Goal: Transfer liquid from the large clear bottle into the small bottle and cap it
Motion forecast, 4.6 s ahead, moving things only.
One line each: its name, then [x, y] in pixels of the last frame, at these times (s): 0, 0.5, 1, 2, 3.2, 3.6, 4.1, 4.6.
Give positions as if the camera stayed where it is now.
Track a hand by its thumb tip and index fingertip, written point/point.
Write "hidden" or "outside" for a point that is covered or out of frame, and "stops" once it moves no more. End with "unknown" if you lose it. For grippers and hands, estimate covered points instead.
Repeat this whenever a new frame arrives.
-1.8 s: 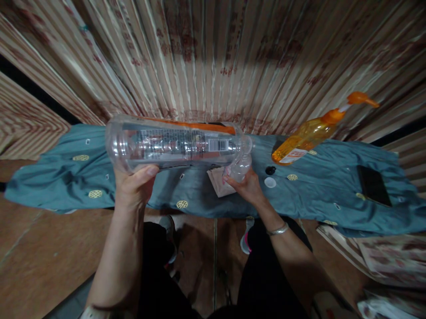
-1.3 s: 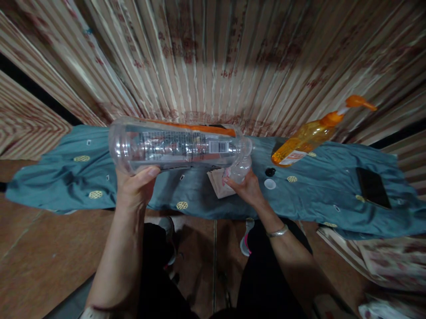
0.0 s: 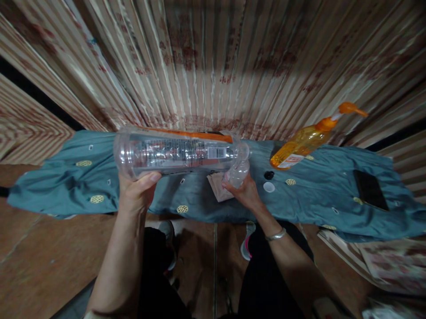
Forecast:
left hand: [165, 169]/[123, 124] [164, 171]/[122, 126] [162, 171]/[121, 125] [160, 172]/[114, 125] unknown

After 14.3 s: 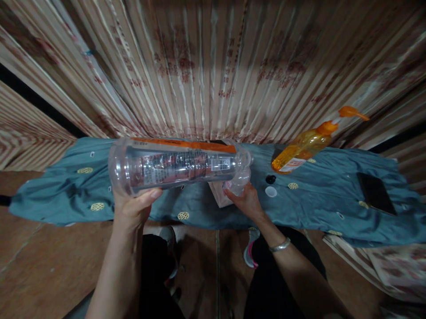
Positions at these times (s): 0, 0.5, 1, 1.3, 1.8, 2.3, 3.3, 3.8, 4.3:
left hand: [162, 186]/[124, 142] [162, 187]/[127, 144] [162, 186]/[125, 143] [163, 185]/[126, 143] [163, 186]/[140, 164] [162, 188]/[137, 161] [162, 189]/[140, 168] [160, 189]/[141, 170] [162, 186]/[120, 143]

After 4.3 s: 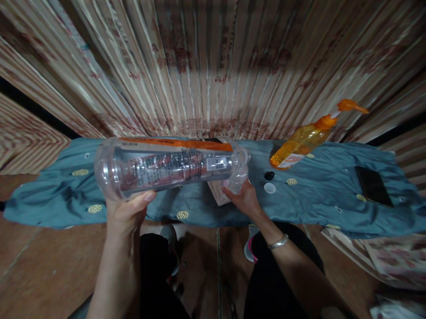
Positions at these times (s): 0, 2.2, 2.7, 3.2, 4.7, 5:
left hand: [156, 188]/[111, 144] [153, 188]/[121, 151] [153, 191]/[121, 153] unknown
right hand: [220, 187]/[230, 172] [236, 177]/[243, 154] [220, 186]/[238, 161] [220, 184]/[234, 165] stops

